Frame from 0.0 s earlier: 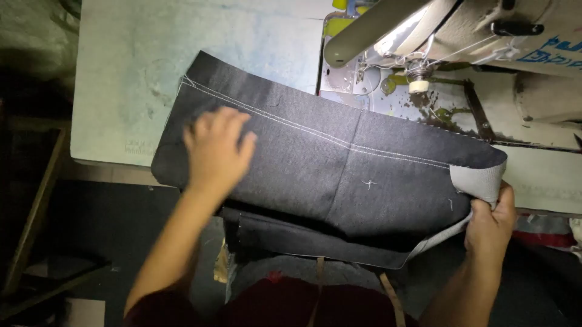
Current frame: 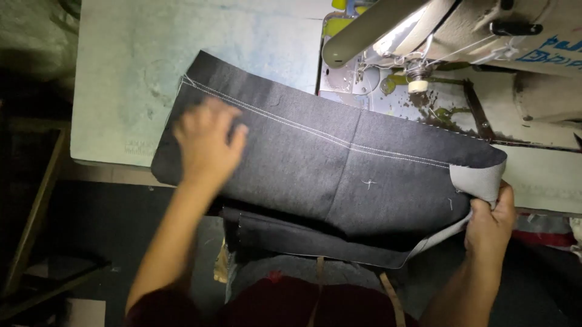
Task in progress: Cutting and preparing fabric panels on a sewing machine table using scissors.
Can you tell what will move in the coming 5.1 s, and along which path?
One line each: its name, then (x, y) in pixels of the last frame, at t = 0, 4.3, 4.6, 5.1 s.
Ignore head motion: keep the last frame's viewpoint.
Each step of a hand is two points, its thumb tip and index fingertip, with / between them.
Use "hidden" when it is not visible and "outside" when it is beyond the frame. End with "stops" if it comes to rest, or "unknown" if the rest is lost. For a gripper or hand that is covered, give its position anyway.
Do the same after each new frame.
dark denim piece with white double stitching: (332, 168) outside stops
plain dark denim panel: hidden (502, 322) (508, 324) outside
right hand: (478, 199)/(485, 179) (397, 283)/(398, 280) (402, 285)/(403, 279) (427, 280)/(435, 281)

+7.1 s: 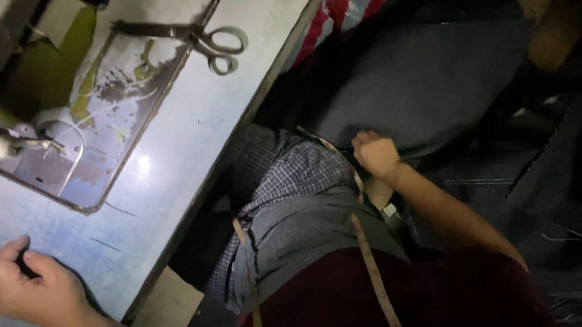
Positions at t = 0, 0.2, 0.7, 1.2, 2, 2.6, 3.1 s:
plain dark denim panel: (423, 91) (422, 93) (428, 88) (383, 96) outside outside outside
left hand: (26, 255)/(24, 237) (28, 261)/(28, 242) (272, 169)/(289, 158) (318, 177)/(311, 128) outside outside outside
right hand: (357, 149)/(360, 149) (362, 141)/(360, 132) (353, 107)/(350, 102) (331, 152)/(322, 160) (124, 234)/(65, 241) (20, 202)/(26, 194) (70, 285)/(38, 297)

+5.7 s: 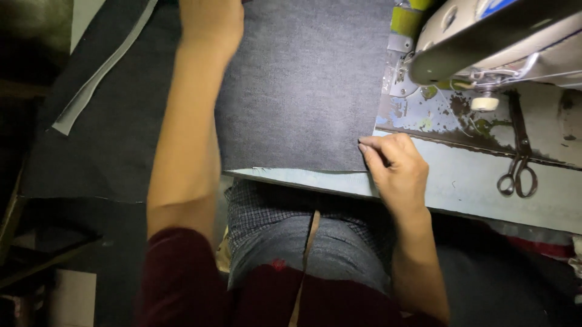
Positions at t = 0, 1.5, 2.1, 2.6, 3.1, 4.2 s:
plain dark denim panel: (241, 91) (220, 75) (228, 71) (208, 59) (201, 60) (208, 56)
metal tailor's scissors: (521, 145) (521, 145) (521, 145) (517, 159) (492, 213) (317, 186)
left hand: (255, 14)/(259, 8) (305, 122)/(332, 120) (326, 137)/(358, 129) (277, 87)/(287, 60) (279, 86)/(290, 59) (276, 80)/(285, 50)
right hand: (364, 144)/(362, 140) (372, 151)/(360, 165) (367, 166)/(372, 173) (505, 203)/(517, 193) (466, 233)/(476, 245) (308, 205)/(299, 223)

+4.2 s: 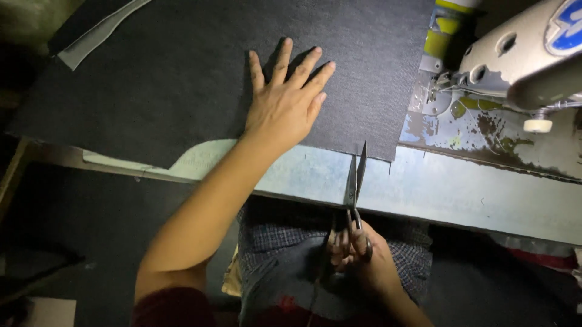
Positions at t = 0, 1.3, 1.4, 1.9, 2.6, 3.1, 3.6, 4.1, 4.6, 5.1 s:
metal tailor's scissors: (354, 204) (349, 176) (349, 176) (364, 189) (462, 184) (456, 178) (457, 176) (398, 205) (400, 203) (375, 213)
right hand: (358, 225)/(341, 244) (349, 208)/(340, 226) (348, 208)/(340, 227) (362, 216)/(348, 228) (449, 207)/(433, 222) (451, 201)/(435, 213) (453, 202)/(436, 212) (392, 247)/(378, 254) (408, 231)/(381, 248) (383, 238)/(368, 253)

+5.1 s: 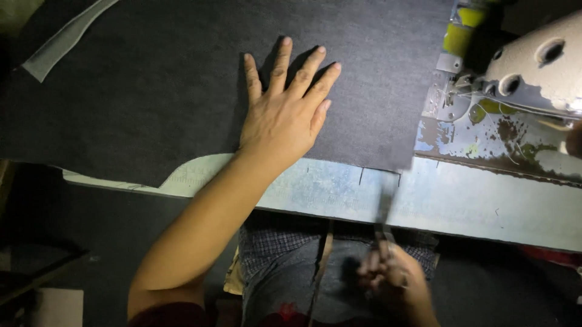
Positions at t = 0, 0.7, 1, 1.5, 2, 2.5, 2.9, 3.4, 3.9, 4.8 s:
plain dark denim panel: (235, 73) (235, 73) (235, 73) (235, 73) (235, 73) (235, 73) (242, 56) (213, 159) (127, 120) (260, 58)
metal tailor's scissors: (384, 229) (367, 219) (361, 203) (362, 198) (368, 204) (523, 211) (563, 204) stops
left hand: (329, 103)/(338, 65) (329, 103)/(338, 66) (329, 102)/(338, 65) (329, 101)/(338, 63) (330, 101)/(341, 64) (326, 98)/(336, 65) outside (182, 119)/(156, 85) outside (325, 145)/(325, 95)
right hand: (390, 251)/(374, 265) (373, 245)/(354, 262) (354, 233)/(346, 250) (362, 234)/(351, 249) (383, 241)/(357, 253) (492, 229)/(504, 247) (517, 233)/(518, 238) (369, 159)/(389, 107) outside (380, 194)/(362, 186)

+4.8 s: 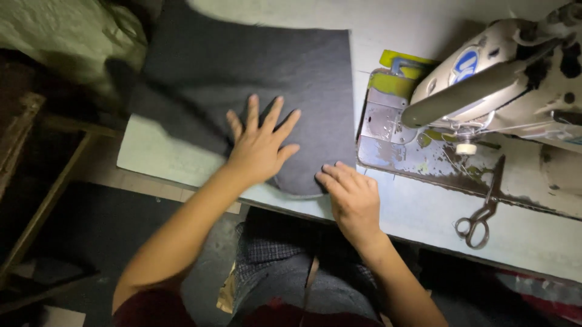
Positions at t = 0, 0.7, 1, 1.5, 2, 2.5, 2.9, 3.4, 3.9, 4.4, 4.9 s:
plain dark denim panel: (259, 95) (298, 93) stops
metal tailor's scissors: (488, 205) (489, 199) (486, 207) (464, 245) (400, 239) (345, 227) (327, 199) (325, 198) (362, 236) (372, 234) (355, 229)
left hand: (295, 149)/(297, 115) (319, 132)/(325, 107) (325, 134)/(329, 108) (320, 131)/(327, 106) (319, 126)/(326, 100) (318, 125)/(323, 97) (314, 121)/(322, 95) stops
right hand: (331, 182)/(318, 177) (465, 223)/(456, 216) (472, 239)/(484, 233) (448, 268)/(456, 274) (389, 268)/(391, 269) (355, 244)/(348, 271) (323, 216)/(320, 234) (320, 218)/(315, 230) (359, 265)/(357, 277) (377, 260)/(362, 277) (361, 247)/(353, 270)

